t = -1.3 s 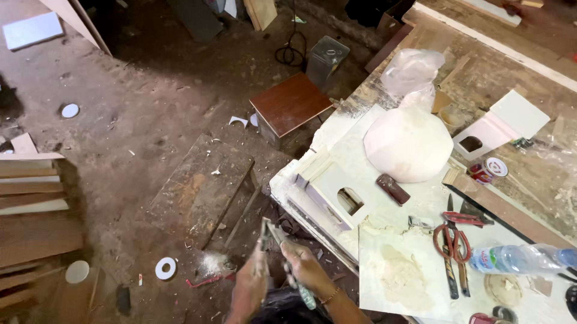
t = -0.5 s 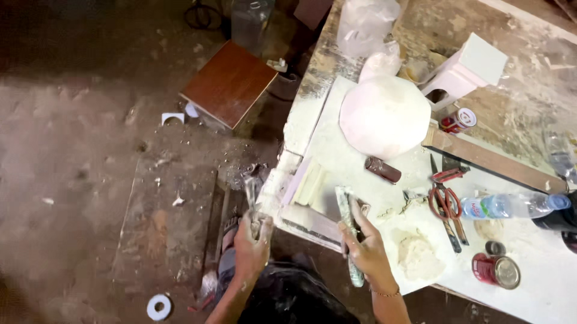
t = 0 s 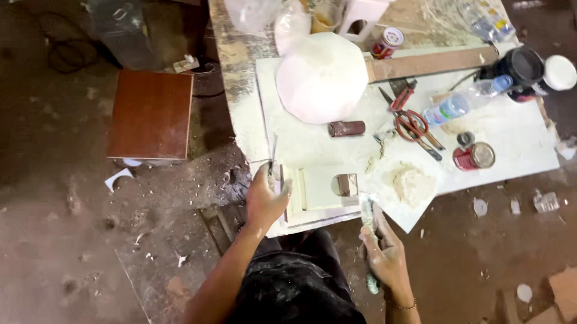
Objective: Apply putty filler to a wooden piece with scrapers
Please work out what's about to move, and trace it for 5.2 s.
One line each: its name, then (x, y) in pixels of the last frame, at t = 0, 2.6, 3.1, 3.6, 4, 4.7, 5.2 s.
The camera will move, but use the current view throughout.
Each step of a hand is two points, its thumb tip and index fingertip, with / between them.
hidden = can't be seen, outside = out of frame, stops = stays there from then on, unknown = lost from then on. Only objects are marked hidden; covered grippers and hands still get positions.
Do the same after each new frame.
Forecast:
white wooden tower piece with arched openings: (319, 188) hidden hidden (396, 58) (362, 96) (320, 162) (316, 166)
wide scraper with green handle: (370, 238) hidden hidden (476, 139) (482, 121) (389, 164) (370, 168)
narrow putty-covered metal scraper: (272, 167) hidden hidden (250, 132) (230, 92) (248, 170) (260, 149)

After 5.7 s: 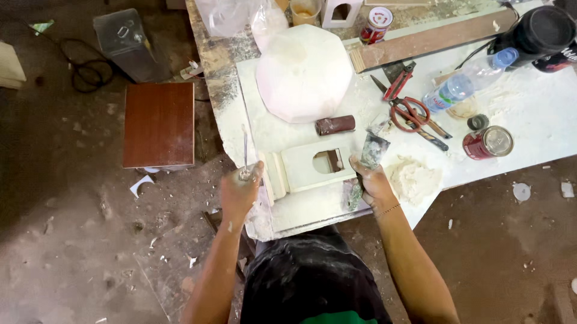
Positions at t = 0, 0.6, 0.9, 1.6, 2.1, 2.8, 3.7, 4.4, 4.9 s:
white wooden tower piece with arched openings: (309, 167) (293, 166) stops
wide scraper with green handle: (368, 166) (379, 196) (427, 239) (438, 195) (434, 202) (327, 223) (339, 240) (308, 206) (327, 194)
narrow putty-covered metal scraper: (245, 160) (219, 172) (203, 210) (210, 218) (206, 220) (262, 217) (245, 246) (234, 150) (239, 148)
left hand: (262, 168)/(255, 192) (248, 181)/(241, 186) (212, 220)/(209, 211) (216, 229)/(217, 232) (213, 231)/(213, 228) (250, 229)/(262, 221) (256, 241)/(255, 233) (260, 168)/(240, 161) (262, 168)/(245, 160)
right hand: (348, 163)/(353, 156) (370, 177)/(375, 171) (427, 222)/(421, 214) (435, 209)/(430, 193) (430, 201)/(420, 185) (317, 229)/(320, 196) (339, 231)/(326, 211) (299, 215)/(303, 193) (320, 205)/(326, 185)

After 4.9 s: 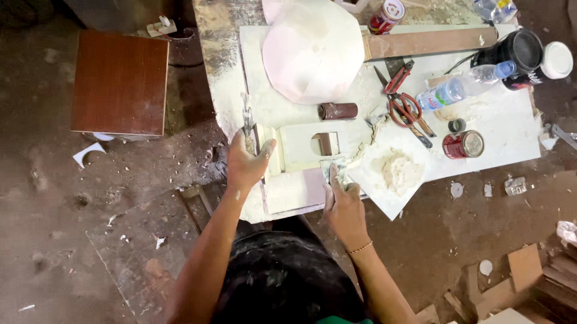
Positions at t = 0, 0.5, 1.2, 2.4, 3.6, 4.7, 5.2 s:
wide scraper with green handle: (335, 182) (350, 179) (314, 201) (302, 182) (353, 194) (324, 174) (330, 167)
left hand: (272, 149)/(251, 139) (272, 150)/(253, 148) (268, 152)/(247, 142) (270, 151)/(249, 139) (274, 146)/(236, 137) (271, 148)/(249, 139) (275, 148)/(250, 137)
right hand: (328, 192)/(334, 172) (347, 193)/(351, 173) (307, 210)/(304, 187) (295, 193)/(301, 172) (344, 202)/(351, 179) (322, 187)/(312, 171) (337, 184)/(328, 168)

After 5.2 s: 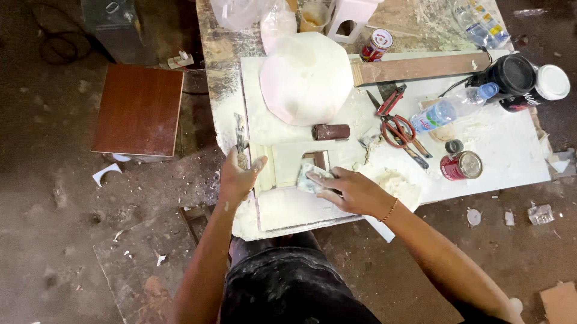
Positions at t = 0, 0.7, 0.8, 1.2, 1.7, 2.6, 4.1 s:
wide scraper with green handle: (317, 181) (332, 180) (357, 181) (363, 183) (311, 186) (296, 187) (338, 216)
right hand: (323, 197)/(316, 181) (331, 198)/(334, 193) (352, 190)/(351, 184) (361, 195)/(353, 174) (310, 203)/(317, 198) (288, 194)/(288, 174) (326, 210)/(331, 193)

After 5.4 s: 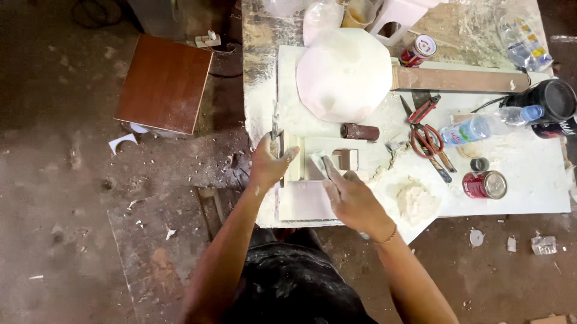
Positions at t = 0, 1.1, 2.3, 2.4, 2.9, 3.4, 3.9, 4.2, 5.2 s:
wide scraper with green handle: (330, 175) (318, 165) (343, 216) (353, 202) (366, 194) (347, 191) (353, 195) (331, 210) (331, 195)
left hand: (295, 152)/(275, 137) (294, 151)/(274, 135) (300, 148)/(265, 134) stops
right hand: (327, 184)/(323, 163) (311, 170)/(311, 155) (332, 220)/(334, 200) (343, 206)/(353, 181) (359, 205)/(366, 175) (336, 208)/(340, 182) (343, 196)/(359, 174) (320, 216)/(315, 194) (327, 204)/(334, 178)

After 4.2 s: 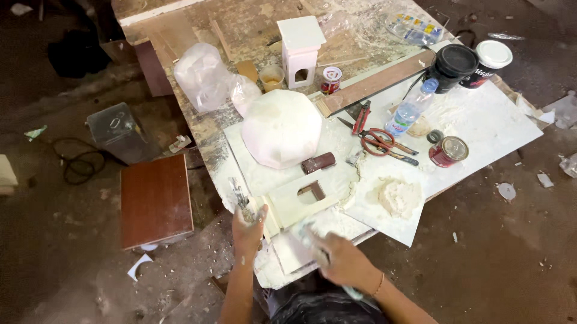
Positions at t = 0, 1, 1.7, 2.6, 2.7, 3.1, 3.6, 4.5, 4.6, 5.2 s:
wide scraper with green handle: (316, 247) (313, 232) (376, 205) (376, 203) (361, 204) (306, 230) (310, 234) (297, 253) (293, 238) (293, 248)
left hand: (264, 206)/(236, 208) (268, 205)/(236, 207) (267, 206)/(235, 209) (268, 210)/(242, 209) (268, 211)/(240, 212) (269, 212)/(242, 210) (265, 207)/(237, 208) (266, 212)/(247, 206) stops
right hand: (308, 257)/(297, 239) (313, 242)/(307, 217) (370, 211)/(369, 190) (362, 219)/(361, 198) (359, 218)/(358, 201) (305, 252)/(292, 228) (308, 251)/(294, 235) (288, 264)/(287, 246) (284, 253)/(283, 239) (283, 267)/(292, 267)

